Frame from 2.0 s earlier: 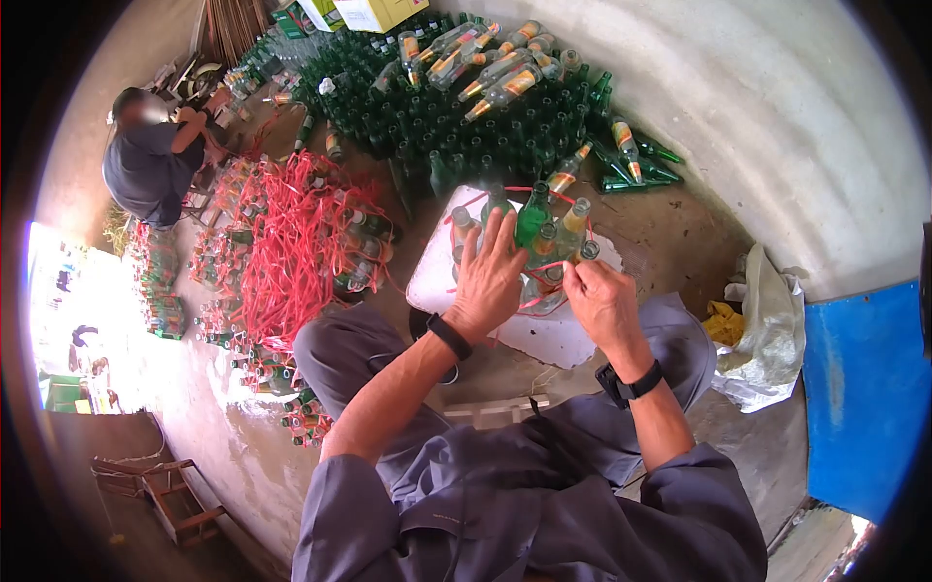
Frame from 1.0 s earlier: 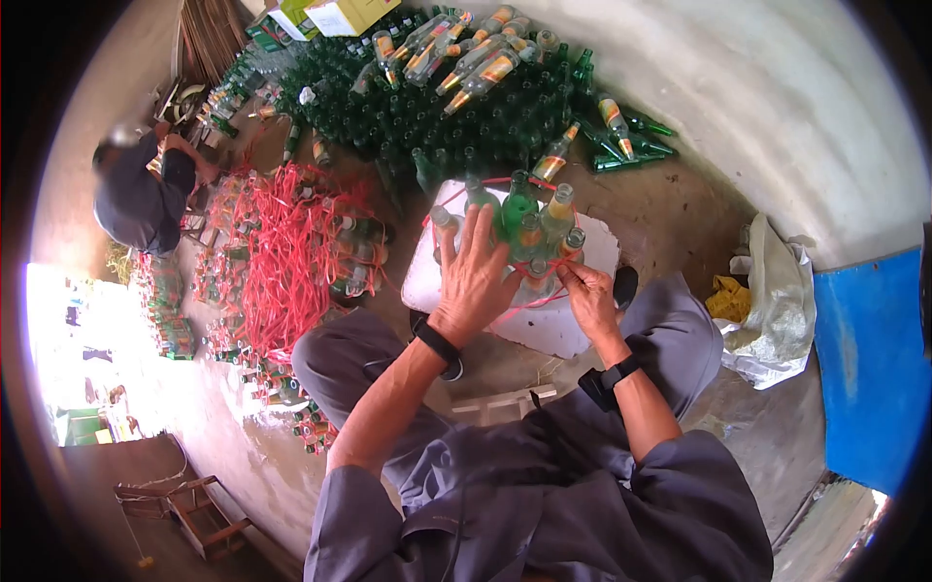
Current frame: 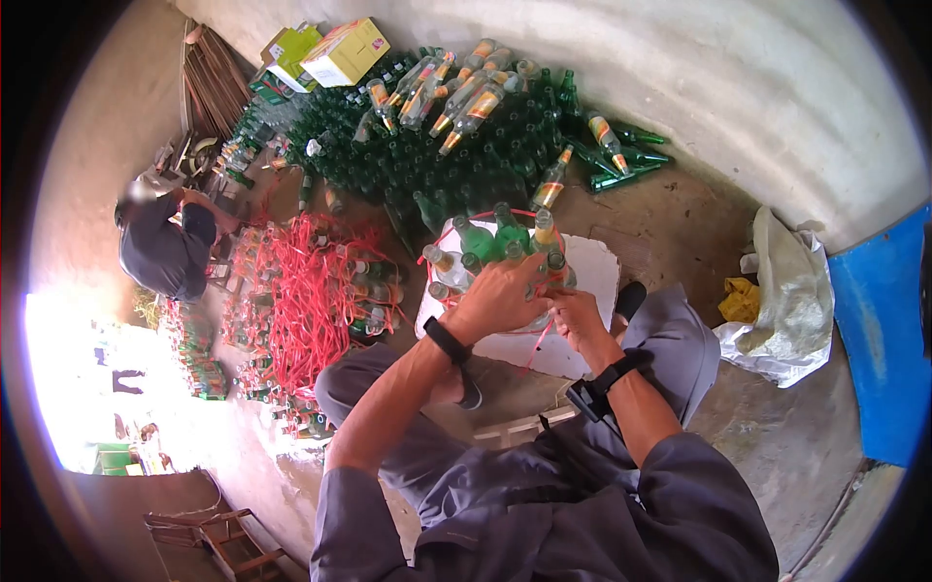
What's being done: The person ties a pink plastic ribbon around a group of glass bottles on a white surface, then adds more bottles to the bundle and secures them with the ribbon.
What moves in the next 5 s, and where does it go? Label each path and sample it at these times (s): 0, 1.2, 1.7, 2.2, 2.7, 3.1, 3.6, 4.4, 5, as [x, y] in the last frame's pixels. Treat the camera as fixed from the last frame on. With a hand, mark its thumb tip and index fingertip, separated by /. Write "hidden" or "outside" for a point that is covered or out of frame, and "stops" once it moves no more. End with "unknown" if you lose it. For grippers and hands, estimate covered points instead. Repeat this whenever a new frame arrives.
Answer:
pink plastic ribbon: [545, 291] [540, 292] [528, 282] [524, 277] [529, 276] [531, 278] [540, 289] [553, 303] [560, 291]
left hand: [546, 303]/[540, 254] [525, 294]/[535, 258] [489, 266]/[498, 250] [482, 247]/[488, 238] [499, 233]/[504, 229] [504, 232]/[508, 229] [502, 243]/[508, 240] [527, 305]/[529, 261] [526, 312]/[528, 271]
right hand: [541, 293]/[541, 295] [548, 305]/[557, 318] [547, 299]/[552, 303] [545, 294]/[549, 303] [544, 300]/[552, 311] [542, 305]/[557, 319] [561, 315]/[574, 331] [572, 326]/[590, 342] [581, 301]/[596, 309]

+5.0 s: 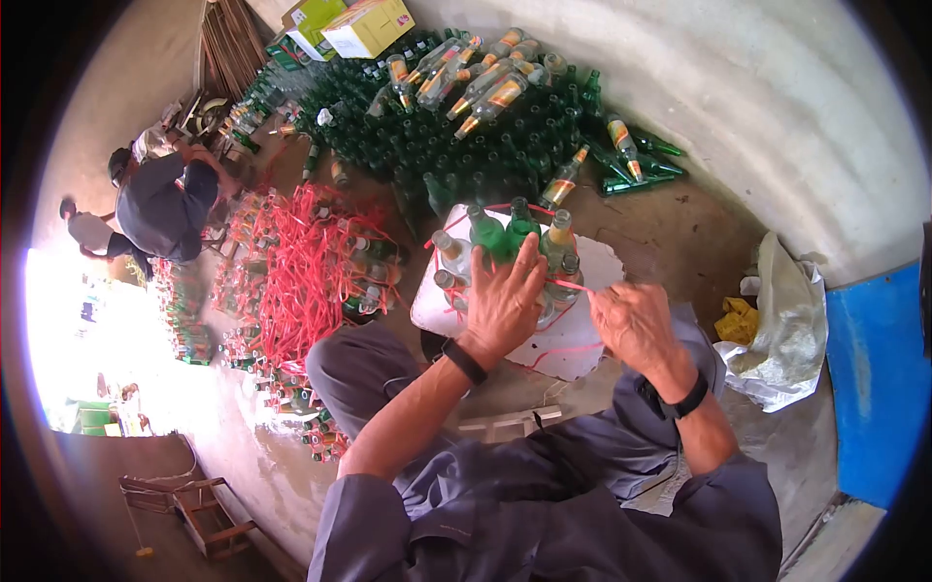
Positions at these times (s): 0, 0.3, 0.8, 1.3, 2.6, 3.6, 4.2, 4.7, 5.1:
pink plastic ribbon: [572, 287] [568, 241] [575, 237] [575, 238] [570, 250] [572, 246] [577, 231] [561, 240] [552, 239]
left hand: [532, 303]/[540, 262] [531, 291]/[540, 254] [528, 293]/[538, 253] [527, 294]/[538, 255] [558, 241]/[561, 243] [551, 235]/[554, 226] [552, 233]/[549, 223] [531, 233]/[526, 225] [514, 234]/[508, 230]
right hand: [593, 299]/[606, 309] [587, 235]/[603, 246] [596, 225]/[612, 235] [588, 227]/[607, 239] [566, 242]/[578, 254] [578, 248]/[586, 255] [595, 229]/[594, 235] [581, 237]/[585, 244] [575, 241]/[579, 244]

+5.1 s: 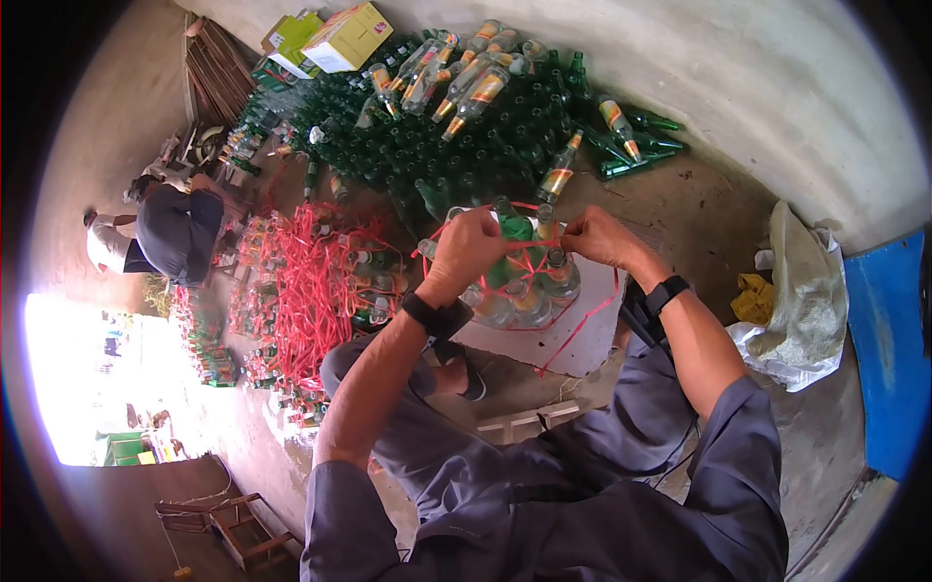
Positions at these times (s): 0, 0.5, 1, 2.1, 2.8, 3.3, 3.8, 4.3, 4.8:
bundle of green and clear glass bottles: [513, 274] [513, 274] [513, 274] [501, 267] [496, 263] [499, 262] [508, 261] [502, 265] [508, 257]
pink plastic ribbon: [539, 244] [539, 246] [538, 249] [575, 238] [566, 231] [537, 223] [552, 230] [541, 242] [538, 265]
left hand: [497, 245]/[491, 241] [498, 250]/[495, 246] [494, 232]/[495, 229] [561, 270]/[560, 243] [560, 270]/[556, 244] [557, 272]/[555, 245] [511, 308]/[504, 261] [475, 307]/[436, 293] [432, 244]/[438, 227]
right hand: [564, 244]/[570, 245] [562, 243]/[572, 245] [563, 244]/[567, 248] [582, 238]/[593, 243] [579, 220]/[583, 220] [532, 203]/[537, 200] [536, 206]/[540, 216] [537, 207]/[543, 217] [564, 236]/[569, 253]

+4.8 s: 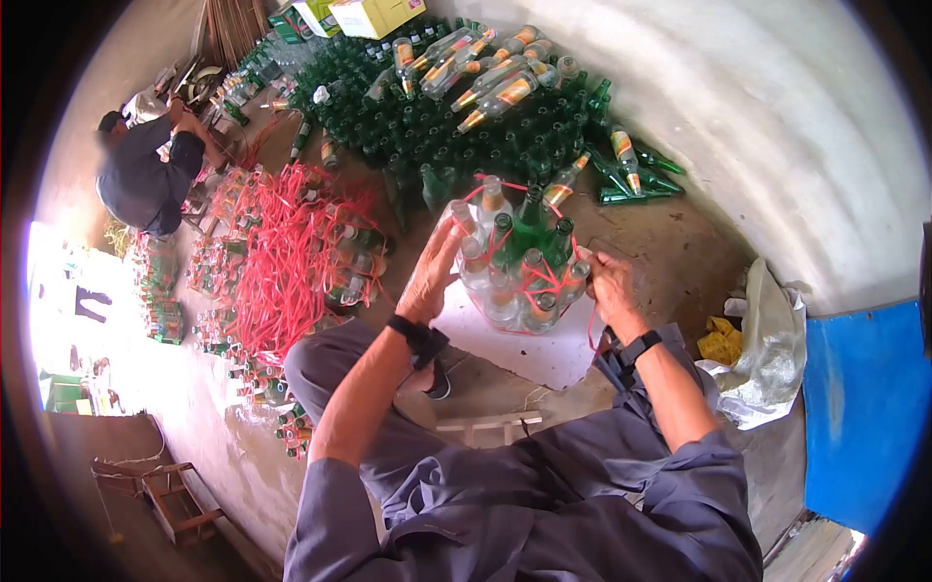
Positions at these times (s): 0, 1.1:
bundle of green and clear glass bottles: [517, 262] [542, 269]
pink plastic ribbon: [550, 276] [577, 280]
left hand: [458, 234]/[457, 217] [542, 279]/[549, 273]
right hand: [582, 253]/[583, 270] [575, 298]/[582, 301]

